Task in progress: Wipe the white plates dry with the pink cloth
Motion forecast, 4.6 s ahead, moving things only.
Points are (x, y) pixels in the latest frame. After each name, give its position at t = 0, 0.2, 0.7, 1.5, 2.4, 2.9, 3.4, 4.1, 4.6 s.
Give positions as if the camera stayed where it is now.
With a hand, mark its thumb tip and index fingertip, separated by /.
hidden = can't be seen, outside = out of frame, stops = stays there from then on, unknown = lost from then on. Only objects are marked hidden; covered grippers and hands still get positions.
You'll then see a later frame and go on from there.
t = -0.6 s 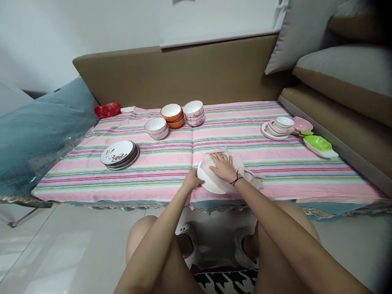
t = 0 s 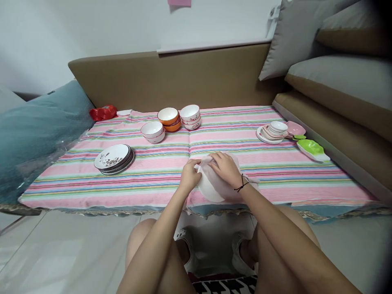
plain white plate: (214, 181) (208, 185) (209, 159) (209, 159) (206, 166) (207, 166) (210, 166) (207, 165) (206, 165)
pink cloth: (225, 177) (226, 181) (226, 169) (223, 171) (225, 167) (223, 165) (226, 161) (230, 166) (231, 165)
left hand: (199, 174)/(205, 163) (196, 169)/(200, 154) (200, 158)/(205, 154) (208, 168)/(206, 150) (194, 152)/(195, 164) (193, 153)/(192, 166) (196, 153)/(196, 167) (209, 160)/(209, 155) (212, 162)/(207, 157)
right hand: (211, 163)/(209, 157) (213, 162)/(216, 166) (226, 153)/(217, 149) (218, 156)/(213, 152) (226, 158)/(224, 146) (224, 157)/(222, 156) (237, 145)/(235, 137) (212, 155)/(209, 144) (208, 162)/(202, 149)

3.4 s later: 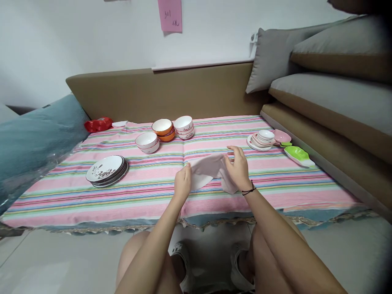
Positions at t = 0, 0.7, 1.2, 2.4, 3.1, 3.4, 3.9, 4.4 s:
pink cloth: (217, 171) (221, 176) (222, 175) (209, 169) (212, 174) (211, 174) (211, 174) (223, 176)
left hand: (189, 164)/(189, 177) (201, 170)/(201, 165) (204, 172)/(200, 167) (198, 167)/(187, 154) (200, 170)/(202, 163) (199, 171)/(202, 163) (199, 170)/(202, 164) (204, 174)/(201, 162)
right hand: (227, 155)/(225, 148) (203, 165)/(200, 155) (200, 172)/(194, 159) (207, 165)/(201, 164) (206, 164)/(201, 162) (206, 164)/(201, 163) (208, 162)/(201, 159) (202, 166)/(200, 156)

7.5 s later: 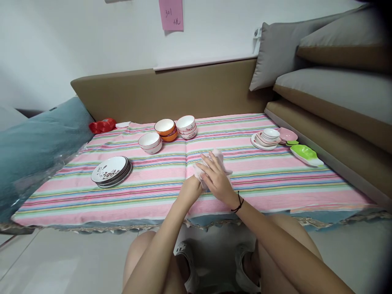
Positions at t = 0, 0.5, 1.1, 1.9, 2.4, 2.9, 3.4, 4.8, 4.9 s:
plain white plate: (206, 180) (213, 170) (207, 180) (213, 171) (209, 180) (212, 174) (210, 178) (209, 174) (208, 174)
pink cloth: (211, 167) (219, 173) (210, 170) (219, 170) (212, 173) (220, 171) (215, 174) (215, 170) (215, 170)
left hand: (202, 180)/(205, 178) (209, 179)/(211, 164) (204, 179)/(207, 178) (208, 179)/(213, 166) (207, 178)/(211, 176) (210, 180)/(214, 168) (211, 173)/(215, 167) (204, 170)/(208, 169) (203, 170)/(208, 169)
right hand: (202, 174)/(195, 165) (227, 154)/(221, 151) (205, 171)/(198, 167) (227, 156)/(222, 154) (213, 167)/(206, 166) (225, 157)/(221, 157) (214, 165)/(208, 165) (222, 155)/(217, 157) (223, 154)/(219, 153)

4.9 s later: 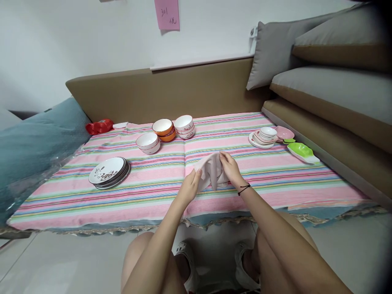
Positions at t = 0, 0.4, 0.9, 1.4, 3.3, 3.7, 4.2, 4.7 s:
plain white plate: (206, 174) (207, 178) (210, 170) (218, 204) (210, 188) (198, 171) (198, 173) (196, 174)
pink cloth: (213, 169) (211, 174) (217, 173) (220, 184) (212, 170) (198, 156) stops
left hand: (201, 169)/(206, 168) (211, 177)/(210, 168) (207, 175)/(211, 162) (212, 180)/(210, 188) (196, 168)/(190, 156) (180, 162)/(181, 159) (181, 164)/(181, 161) (180, 164)/(179, 162)
right hand: (220, 154)/(217, 152) (206, 166)/(201, 162) (222, 152)/(215, 154) (207, 173)/(208, 180) (215, 159)/(212, 161) (219, 157)/(217, 156) (221, 158)/(217, 155) (218, 162)/(215, 162)

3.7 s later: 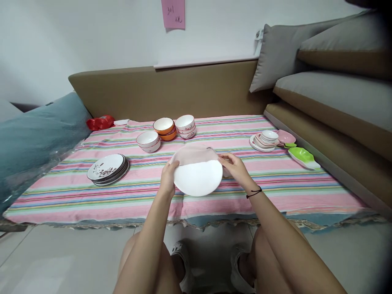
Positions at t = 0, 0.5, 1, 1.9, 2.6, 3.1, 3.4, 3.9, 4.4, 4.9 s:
plain white plate: (197, 171) (198, 174) (195, 174) (204, 195) (201, 185) (200, 174) (199, 175) (202, 191) (197, 177) (202, 199)
pink cloth: (198, 156) (199, 156) (196, 158) (223, 197) (220, 185) (215, 178) (215, 183) (220, 192) (220, 187) (223, 195)
left hand: (180, 162)/(181, 158) (181, 163)/(181, 161) (179, 163)/(179, 162) (197, 173)/(199, 173) (189, 163)/(191, 165) (181, 160)/(191, 158) (179, 162)/(188, 160) (190, 167)/(201, 172) (177, 160)/(188, 160) (194, 170)/(202, 177)
right hand: (219, 158)/(218, 157) (221, 160)/(218, 156) (218, 163)/(215, 163) (211, 165)/(211, 168) (216, 161)/(222, 170) (221, 158)/(223, 166) (217, 160)/(219, 167) (215, 162)/(221, 172) (215, 161)/(221, 168) (210, 167)/(216, 174)

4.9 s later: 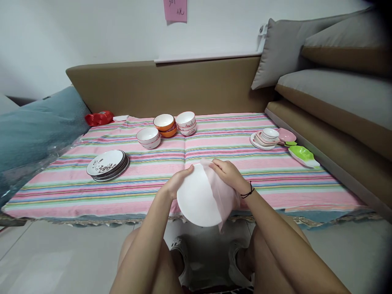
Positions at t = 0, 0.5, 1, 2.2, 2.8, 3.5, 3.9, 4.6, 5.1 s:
plain white plate: (202, 195) (196, 174) (200, 191) (201, 193) (193, 166) (200, 201) (198, 170) (211, 210) (202, 176)
pink cloth: (223, 192) (219, 185) (220, 190) (223, 192) (218, 187) (220, 196) (221, 188) (227, 205) (224, 185)
left hand: (194, 166)/(202, 174) (176, 156)/(188, 157) (190, 164)/(201, 173) (194, 166)/(204, 174) (171, 154)/(183, 152) (196, 169)/(203, 178) (175, 155)/(188, 155) (210, 180)/(213, 186) (185, 158)/(195, 159)
right hand: (211, 164)/(216, 171) (213, 159)/(217, 166) (212, 163)/(216, 170) (212, 165)/(218, 172) (216, 159)/(222, 169) (208, 169)/(214, 177) (217, 159)/(222, 168) (209, 169)/(216, 178) (220, 157)/(225, 165)

